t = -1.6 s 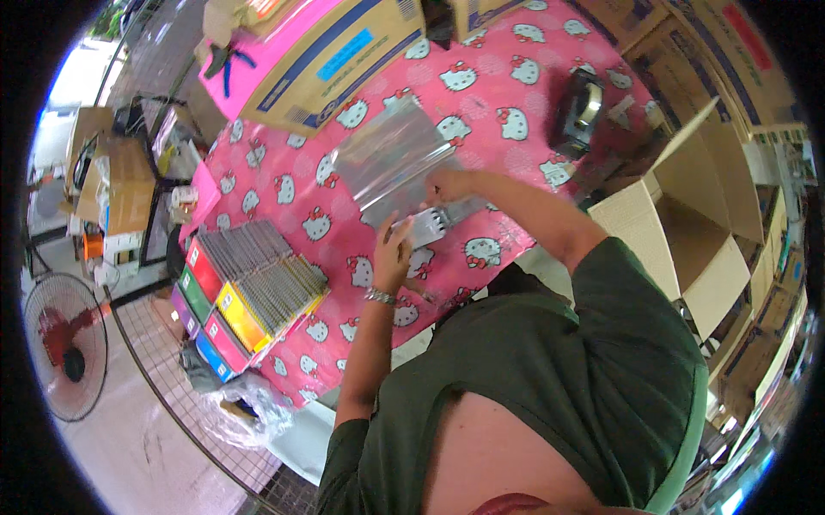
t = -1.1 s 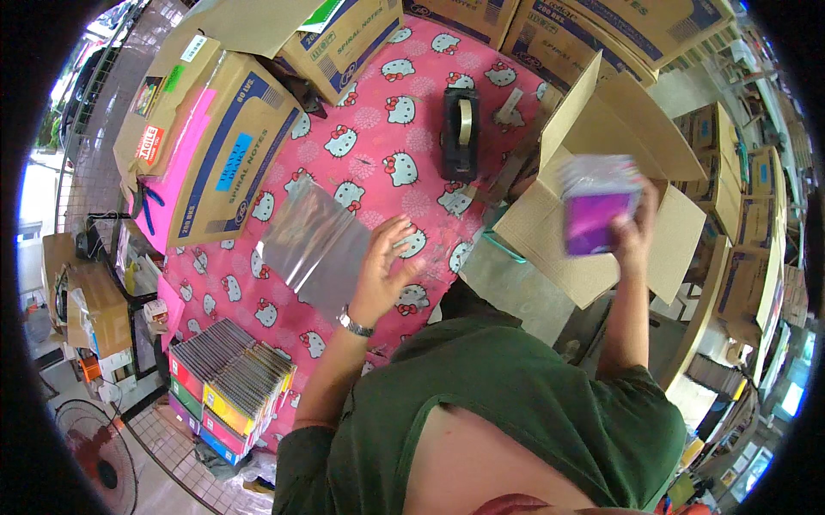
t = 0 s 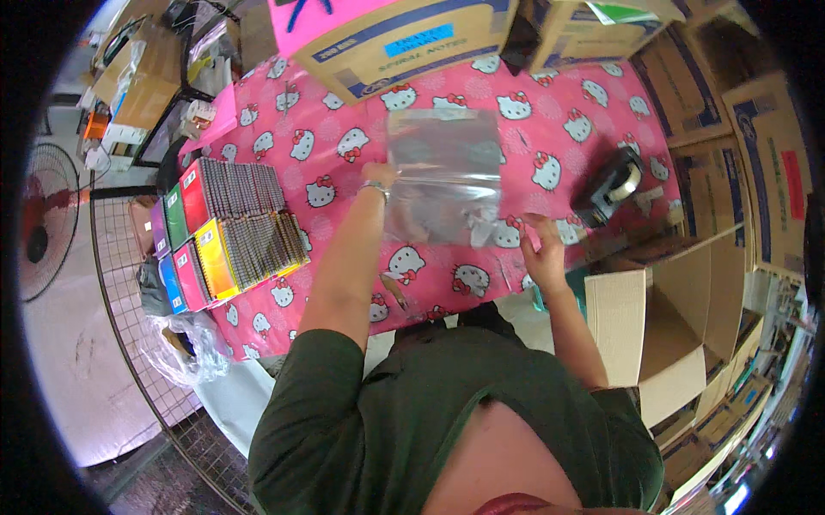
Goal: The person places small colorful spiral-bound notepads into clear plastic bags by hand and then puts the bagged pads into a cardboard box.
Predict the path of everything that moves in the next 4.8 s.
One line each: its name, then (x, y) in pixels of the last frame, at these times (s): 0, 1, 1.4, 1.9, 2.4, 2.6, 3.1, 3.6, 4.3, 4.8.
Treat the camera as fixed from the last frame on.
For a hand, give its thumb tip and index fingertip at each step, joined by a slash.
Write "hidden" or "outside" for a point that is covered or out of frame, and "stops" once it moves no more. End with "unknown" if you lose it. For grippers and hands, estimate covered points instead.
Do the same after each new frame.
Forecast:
stack of clear plastic bags: (443, 176) (380, 150) stops
bunch of colorful spiral notepads: hidden hidden (172, 227) (160, 227) (188, 303) (197, 302) (229, 340) (250, 349) (267, 381) (387, 263)
left hand: (395, 169)/(388, 172) (234, 253)/(225, 244) (166, 239)/(165, 244) (179, 233)/(168, 226) (183, 317)/(181, 312) (181, 318)/(181, 305) (226, 355)/(222, 336) (239, 362)/(244, 346) (255, 376)/(263, 350) (394, 279)/(368, 246)
right hand: (527, 236)/(528, 218) (387, 226)/(383, 209) (186, 203)/(188, 179) (190, 176)/(197, 152) (139, 229)/(144, 187) (180, 271)/(169, 235) (175, 307)/(173, 276) (175, 305)/(170, 263) (268, 389)/(228, 355) (398, 281)/(392, 221)

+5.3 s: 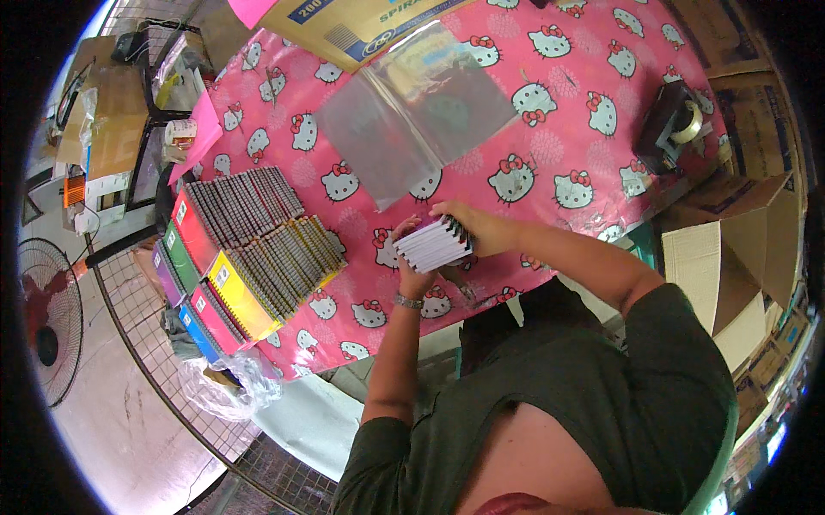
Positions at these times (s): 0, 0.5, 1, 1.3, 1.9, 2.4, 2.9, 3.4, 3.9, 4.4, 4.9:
bunch of colorful spiral notepads: (433, 243) (435, 249) (460, 231) (590, 187) (592, 191) (592, 188) (595, 186) (570, 219) (483, 224) (493, 230) (495, 234)
clear plastic bag: hidden hidden hidden (424, 106) (426, 100) (422, 101) (420, 112) (508, 223) (489, 234) (489, 233) (486, 225)
left hand: (444, 246)/(414, 224) (441, 243)/(423, 225) (459, 240)/(440, 208) (493, 116)/(481, 110) (476, 112)/(472, 115) (467, 109)/(464, 108) (361, 111)/(361, 107) (500, 295)/(503, 285) (496, 302)/(498, 292) (469, 287)/(467, 284) (474, 234)/(464, 225)
right hand: (458, 257)/(434, 209) (460, 261)/(419, 211) (477, 239)/(471, 206) (582, 209)/(610, 171) (577, 208)/(602, 171) (578, 206)/(606, 167) (580, 205)/(607, 168) (583, 214)/(604, 180) (493, 199)/(519, 206) (512, 279)/(518, 239) (506, 217)/(502, 206)

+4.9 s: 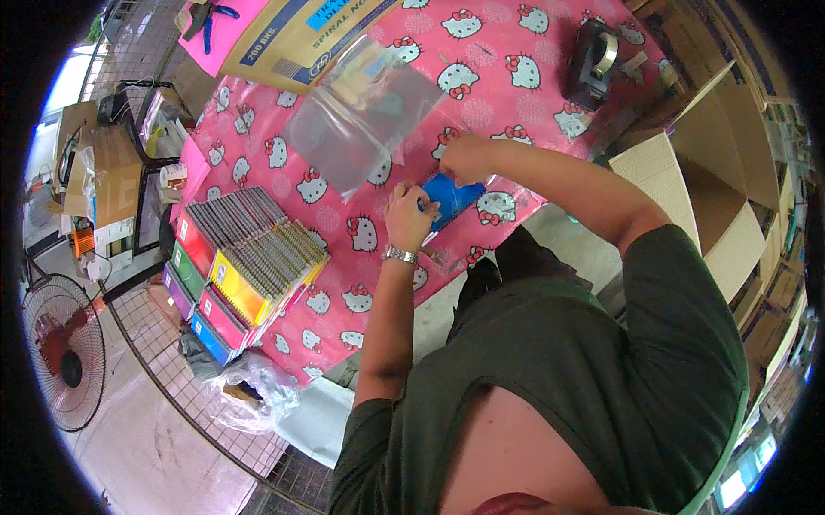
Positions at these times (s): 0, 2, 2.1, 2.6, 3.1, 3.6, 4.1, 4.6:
bunch of colorful spiral notepads: (449, 198) (451, 182) (453, 179) (439, 187) (434, 194) (438, 195) (434, 208) (445, 200)
clear plastic bag: (449, 198) (450, 172) (450, 171) (439, 182) (431, 194) (436, 194) (436, 200) (444, 192)
left hand: (434, 205)/(423, 199) (434, 202)/(427, 191) (434, 204)/(429, 195) (447, 204)/(431, 186) (433, 220)/(429, 194) (438, 227)/(432, 202) (419, 230)/(413, 199) (420, 195)/(421, 178)
right hand: (461, 184)/(456, 176) (463, 235)/(451, 205) (447, 243)/(436, 207) (603, 87)/(602, 92) (470, 150)/(471, 151) (450, 182)/(453, 161) (464, 178)/(462, 187) (449, 187)/(431, 177)

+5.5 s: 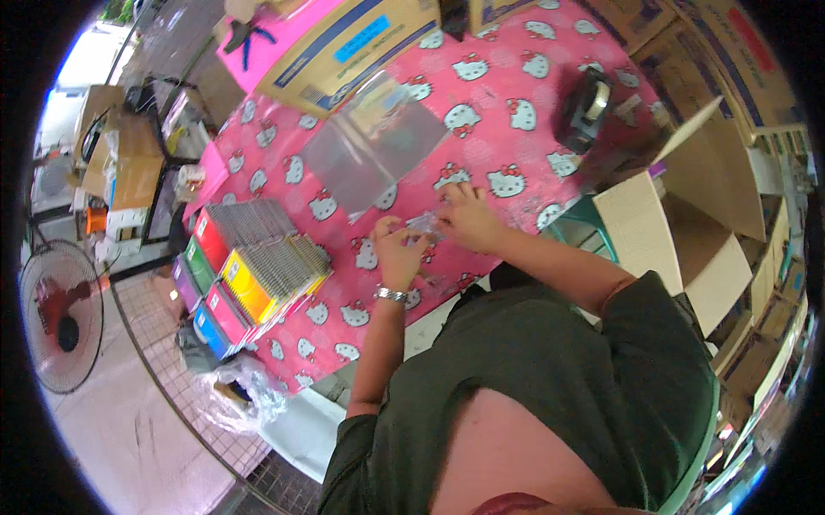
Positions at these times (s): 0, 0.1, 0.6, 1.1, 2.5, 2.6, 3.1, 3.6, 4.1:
left hand: (423, 240)/(416, 235) (422, 240)/(414, 234) (424, 237)/(424, 217) (424, 237)/(422, 214) (401, 241)/(405, 218) (414, 240)/(421, 218) (416, 233)/(423, 218) (429, 246)/(425, 225) (419, 253)/(425, 237)
right hand: (444, 218)/(444, 210) (474, 177)/(471, 170) (587, 130)/(585, 131) (431, 216)/(432, 201) (461, 229)/(445, 206) (451, 233)/(435, 212) (445, 230)/(438, 218) (441, 227)/(434, 219) (444, 252)/(441, 239)

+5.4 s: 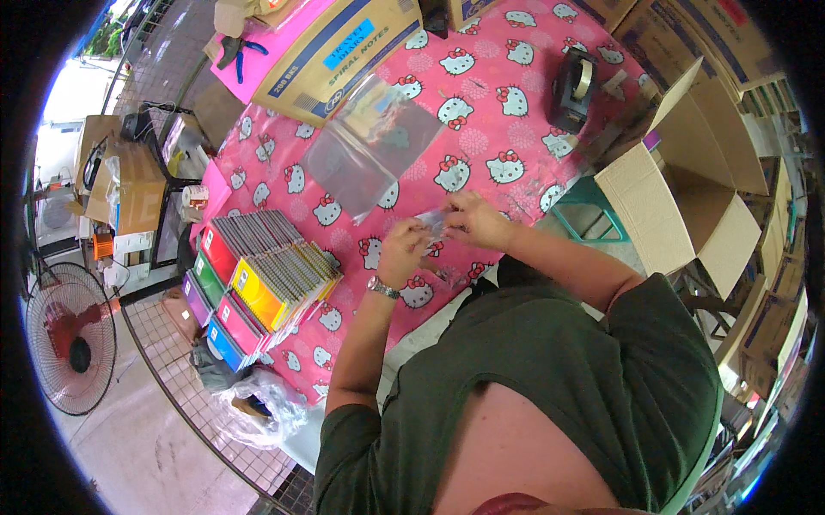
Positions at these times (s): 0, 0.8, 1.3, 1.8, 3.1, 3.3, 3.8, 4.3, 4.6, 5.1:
bunch of colorful spiral notepads: hidden hidden hidden hidden hidden hidden (194, 295) (247, 349) (250, 348) (246, 341)
left hand: (431, 244)/(428, 230) (423, 230)/(422, 213) (423, 231)/(423, 215) (431, 239)/(430, 211) (257, 278)/(260, 273) (203, 309)/(203, 308) (190, 319)/(186, 316) (249, 367)/(240, 355) (251, 363)/(240, 352) (245, 364)/(238, 348)
right hand: (448, 236)/(448, 225) (578, 107)/(575, 111) (434, 199)/(439, 193) (462, 229)/(461, 205) (709, 134)/(712, 133) (553, 67)/(550, 49) (210, 261)/(202, 241) (184, 272)/(172, 249) (225, 242)/(219, 204) (231, 335)/(202, 297)

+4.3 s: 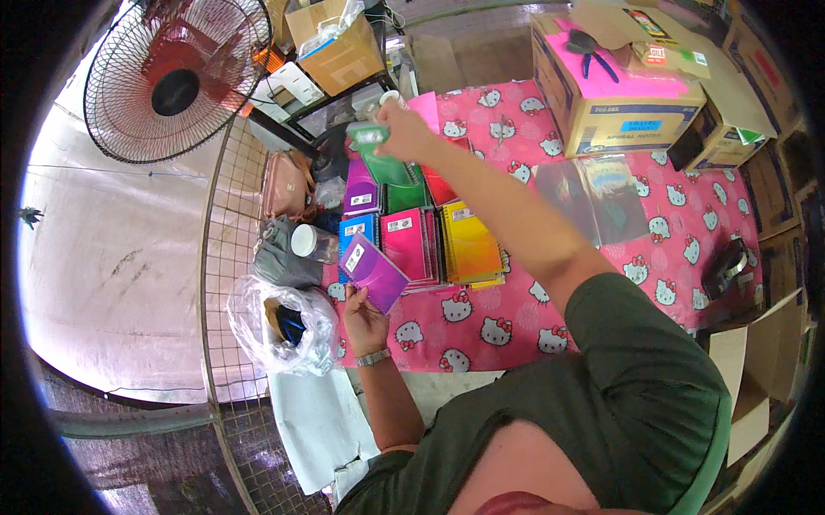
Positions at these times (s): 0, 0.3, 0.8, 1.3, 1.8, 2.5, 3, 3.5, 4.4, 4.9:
bunch of colorful spiral notepads: (374, 272) (389, 274) (413, 266) (432, 335) (411, 345) (408, 345) (482, 358) (613, 278) (600, 297) (601, 296)
left hand: (362, 289)/(355, 270) (378, 288)/(370, 268) (397, 286)/(391, 265) (412, 347)/(423, 327) (407, 354)/(407, 339) (389, 352)/(397, 332) (448, 354)/(467, 335) (609, 299)/(601, 261) (594, 315)/(591, 278) (599, 311)/(593, 276)
right hand: (384, 149)/(391, 120) (442, 166)/(464, 133) (402, 247)/(397, 186) (464, 253)/(471, 233) (402, 230)/(415, 199) (367, 294)/(349, 258) (480, 310)/(462, 291) (618, 303)/(625, 266) (624, 309)/(627, 272) (614, 305)/(625, 270)

